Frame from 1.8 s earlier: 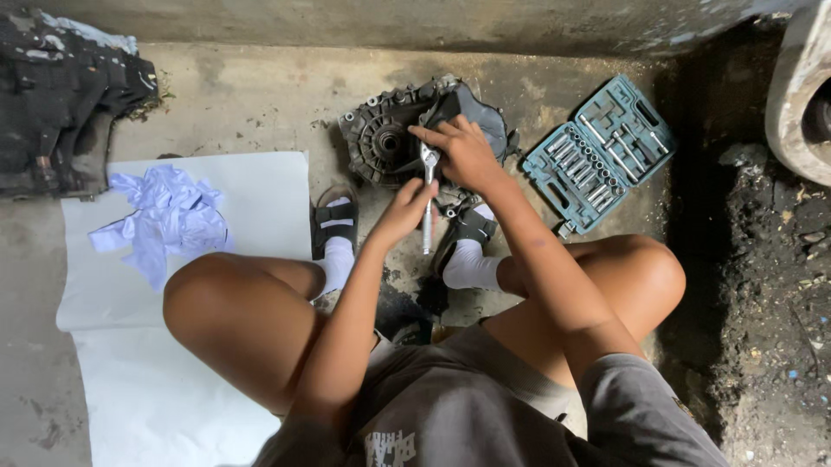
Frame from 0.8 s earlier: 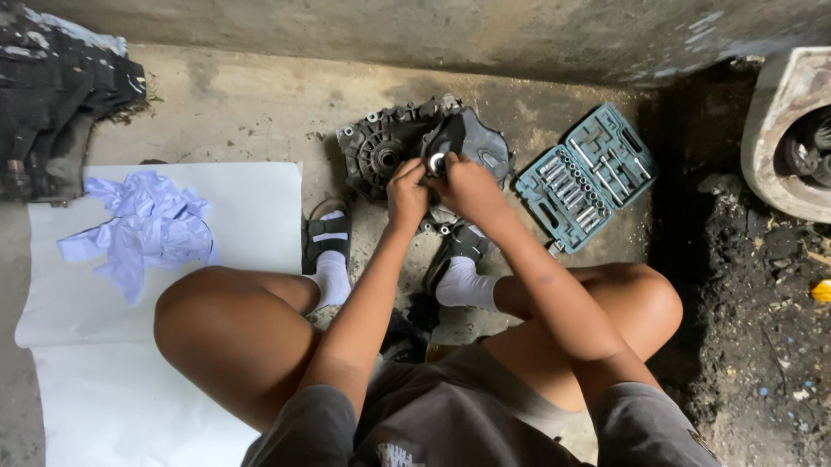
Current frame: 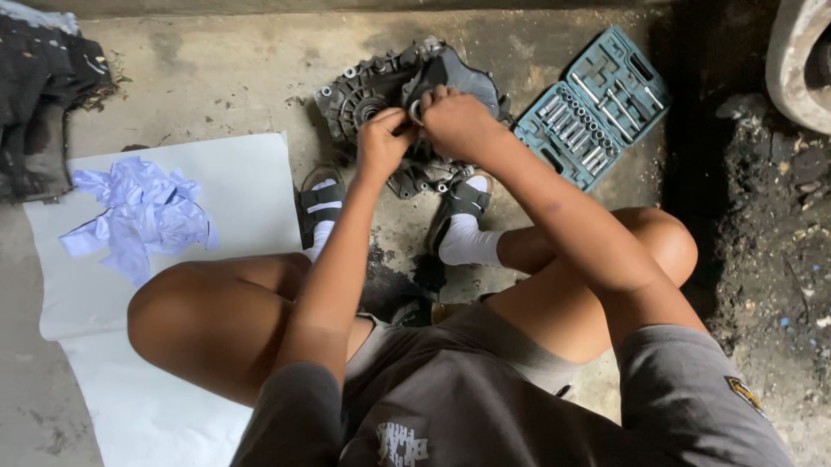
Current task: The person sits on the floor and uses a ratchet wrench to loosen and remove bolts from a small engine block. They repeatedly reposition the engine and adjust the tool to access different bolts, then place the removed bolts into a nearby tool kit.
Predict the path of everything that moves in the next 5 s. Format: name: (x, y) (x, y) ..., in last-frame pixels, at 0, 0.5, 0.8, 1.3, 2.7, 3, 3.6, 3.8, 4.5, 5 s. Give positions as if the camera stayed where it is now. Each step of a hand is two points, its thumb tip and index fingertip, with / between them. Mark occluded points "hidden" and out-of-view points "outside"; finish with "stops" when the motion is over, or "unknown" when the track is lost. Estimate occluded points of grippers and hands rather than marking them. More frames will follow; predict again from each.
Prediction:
chrome ratchet wrench: (417, 112) (447, 56) (412, 117) (443, 59) (454, 60) (491, 110) (449, 55) (474, 94) (436, 54) (497, 132)
right hand: (432, 132)/(432, 109) (425, 118)/(408, 102) (426, 137)/(431, 118) (424, 118)/(409, 103) (421, 118)/(407, 105) (433, 122)/(425, 105) (423, 119)/(405, 107) (429, 127)/(415, 106) (421, 124)/(403, 108) (431, 127)/(423, 106)

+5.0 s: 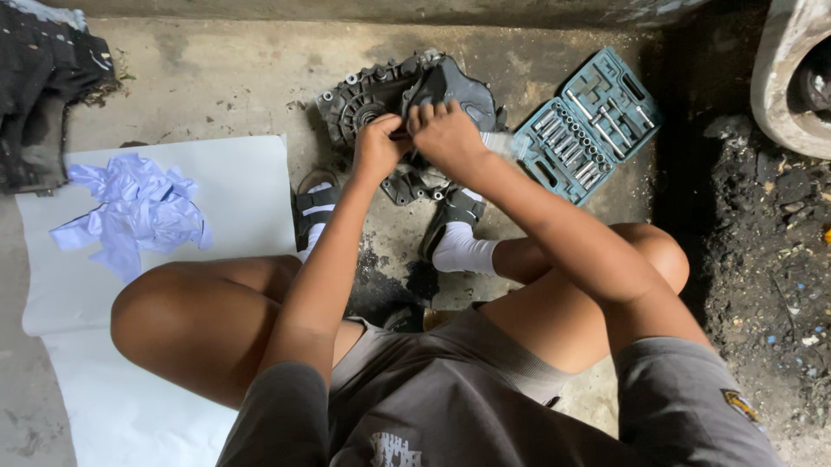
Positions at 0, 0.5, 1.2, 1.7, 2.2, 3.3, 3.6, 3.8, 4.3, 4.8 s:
chrome ratchet wrench: (493, 143) (413, 122) (488, 116) (458, 73) (416, 124) (484, 95) (490, 89) (445, 109) (621, 93) (587, 175)
deep metal socket: hidden hidden hidden hidden hidden hidden hidden (421, 107) (488, 86) (414, 124)
left hand: (413, 138)/(405, 126) (414, 135)/(411, 123) (417, 136)/(408, 127) (416, 136)/(408, 125) (412, 139)/(412, 123) (422, 132)/(413, 123) (426, 130)/(415, 125) (434, 122)/(421, 110) (487, 99)/(487, 76) (431, 130)/(428, 112)
right hand: (429, 135)/(421, 114) (433, 134)/(431, 120) (431, 130)/(422, 108) (424, 130)/(406, 109) (428, 142)/(434, 124) (440, 130)/(422, 107) (440, 120)/(408, 102) (440, 121)/(424, 84) (614, 58)/(596, 48) (580, 160)/(596, 151)

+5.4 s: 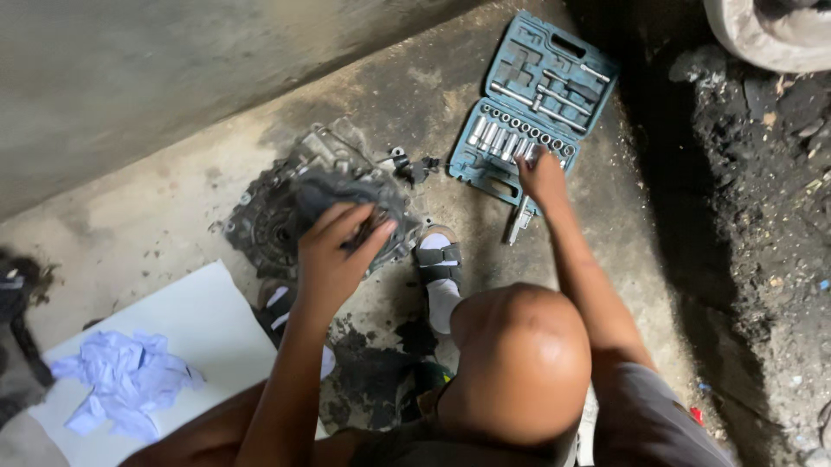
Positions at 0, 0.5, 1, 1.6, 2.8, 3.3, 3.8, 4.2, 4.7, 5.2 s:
chrome ratchet wrench: (525, 200) (522, 212) (522, 212) (522, 212) (522, 212) (522, 212) (542, 182) (454, 199) (441, 193) (446, 206)
deep metal socket: (367, 230) hidden hidden hidden (389, 163) (373, 197) (386, 197) (402, 176) (409, 169) (404, 165)
left hand: (389, 225)/(374, 206) (359, 250)/(299, 179) (277, 315)/(247, 280) (298, 301)/(272, 269) (388, 173)/(366, 162) (386, 192)/(369, 183) (396, 198)/(383, 189) (409, 184)/(394, 174) (413, 175)/(404, 164) (404, 173)/(399, 162)
right hand: (508, 149)/(525, 143) (401, 172)/(414, 161) (404, 158)/(412, 152) (397, 172)/(400, 158) (393, 184)/(392, 154) (520, 160)/(535, 176) (539, 148)/(527, 157) (427, 176)/(442, 196) (416, 162)/(436, 183) (410, 155)/(423, 182)

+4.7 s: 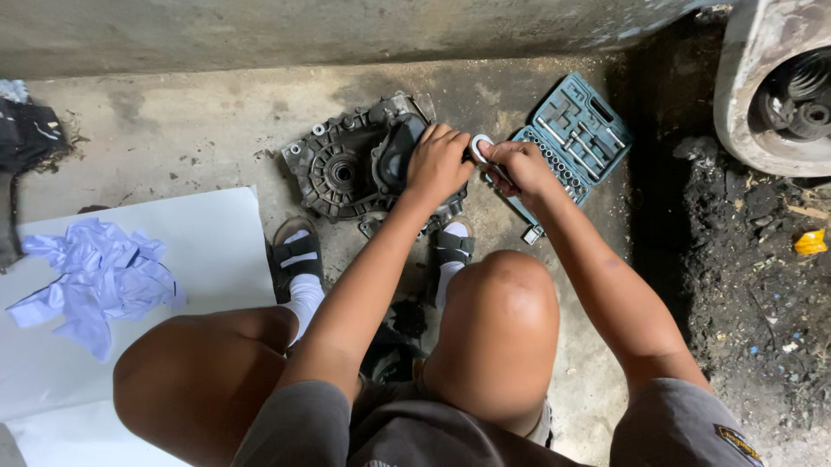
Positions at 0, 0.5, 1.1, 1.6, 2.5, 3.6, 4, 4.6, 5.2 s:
chrome ratchet wrench: (499, 173) (494, 189) (483, 193) (470, 191) (483, 151) (477, 159) (476, 154) (462, 170) (473, 120)
left hand: (469, 159)/(464, 147) (461, 156)/(460, 145) (459, 166)/(474, 126) (473, 152)/(468, 150) (455, 150)/(462, 118) (464, 132)/(459, 125) (446, 134)/(444, 135) (450, 153)/(459, 123) (442, 157)/(435, 134)
right hand: (482, 144)/(490, 168) (474, 140)/(475, 167) (476, 194)/(471, 192) (474, 193)/(458, 203) (502, 169)/(492, 155) (472, 177)/(477, 168) (482, 166)/(473, 154) (454, 183)/(468, 185) (500, 114)/(484, 109)

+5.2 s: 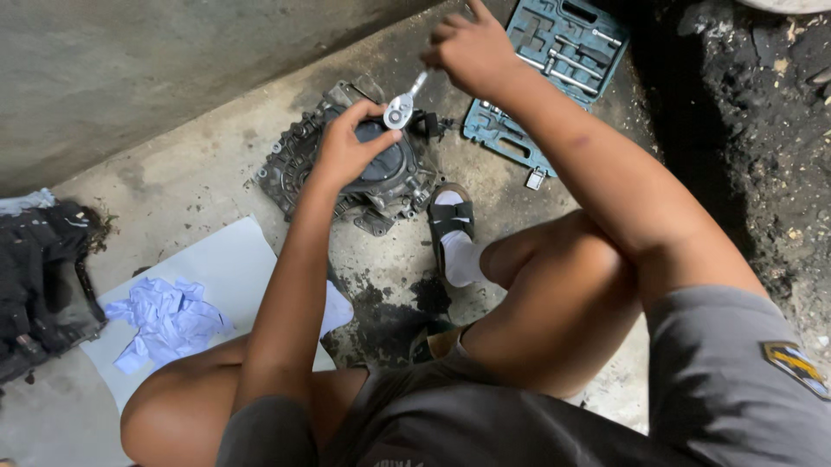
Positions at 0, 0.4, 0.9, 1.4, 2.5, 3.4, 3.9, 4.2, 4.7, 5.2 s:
chrome ratchet wrench: (417, 86) (435, 144) (430, 89) (426, 152) (444, 138) (440, 161) (438, 72) (457, 113) (450, 122) (448, 108)
left hand: (398, 135)/(385, 114) (392, 105)/(396, 95) (392, 119)/(393, 105) (398, 101)/(400, 97) (394, 109)/(394, 108) (409, 98)/(411, 91) (412, 116)/(404, 109) (412, 106)/(410, 104) (412, 110)/(420, 98) (408, 110)/(409, 100)
right hand: (444, 69)/(427, 69) (445, 173)/(458, 169) (450, 80)/(440, 73) (430, 177)/(451, 177) (450, 161)/(454, 163) (442, 178)/(460, 174) (451, 61)/(450, 59) (485, 124)/(472, 111) (470, 135)/(461, 126) (464, 114)/(458, 107)

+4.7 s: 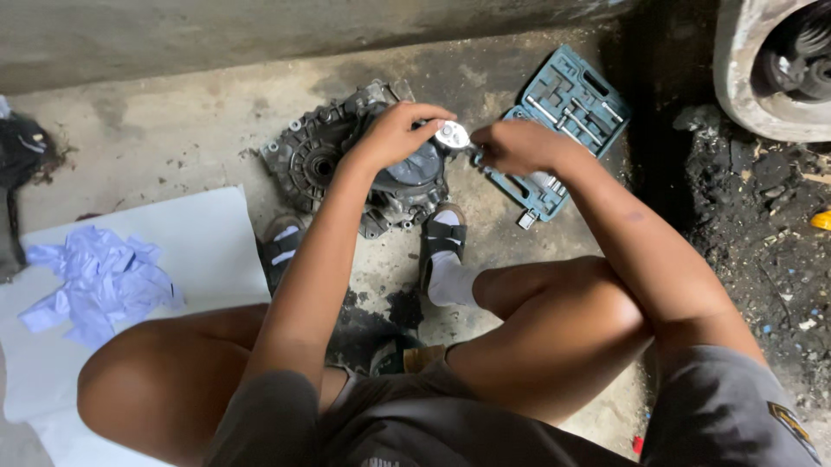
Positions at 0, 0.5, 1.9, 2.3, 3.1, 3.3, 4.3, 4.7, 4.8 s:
chrome ratchet wrench: (473, 147) (474, 133) (464, 129) (461, 117) (459, 114) (459, 155) (459, 172) (462, 129) (456, 107)
left hand: (443, 126)/(452, 116) (440, 124)/(442, 115) (435, 120)/(441, 111) (427, 119)/(429, 113) (425, 132)/(417, 127) (436, 124)/(432, 123) (437, 117)/(440, 117) (428, 124)/(434, 111) (427, 129)/(427, 114)
right hand: (487, 163)/(479, 152) (485, 142)/(480, 135) (474, 150)/(468, 132) (475, 125)/(474, 117) (469, 118)/(472, 112) (456, 176)/(472, 172) (444, 178)/(462, 176) (470, 138)/(474, 133) (464, 108)/(462, 102)

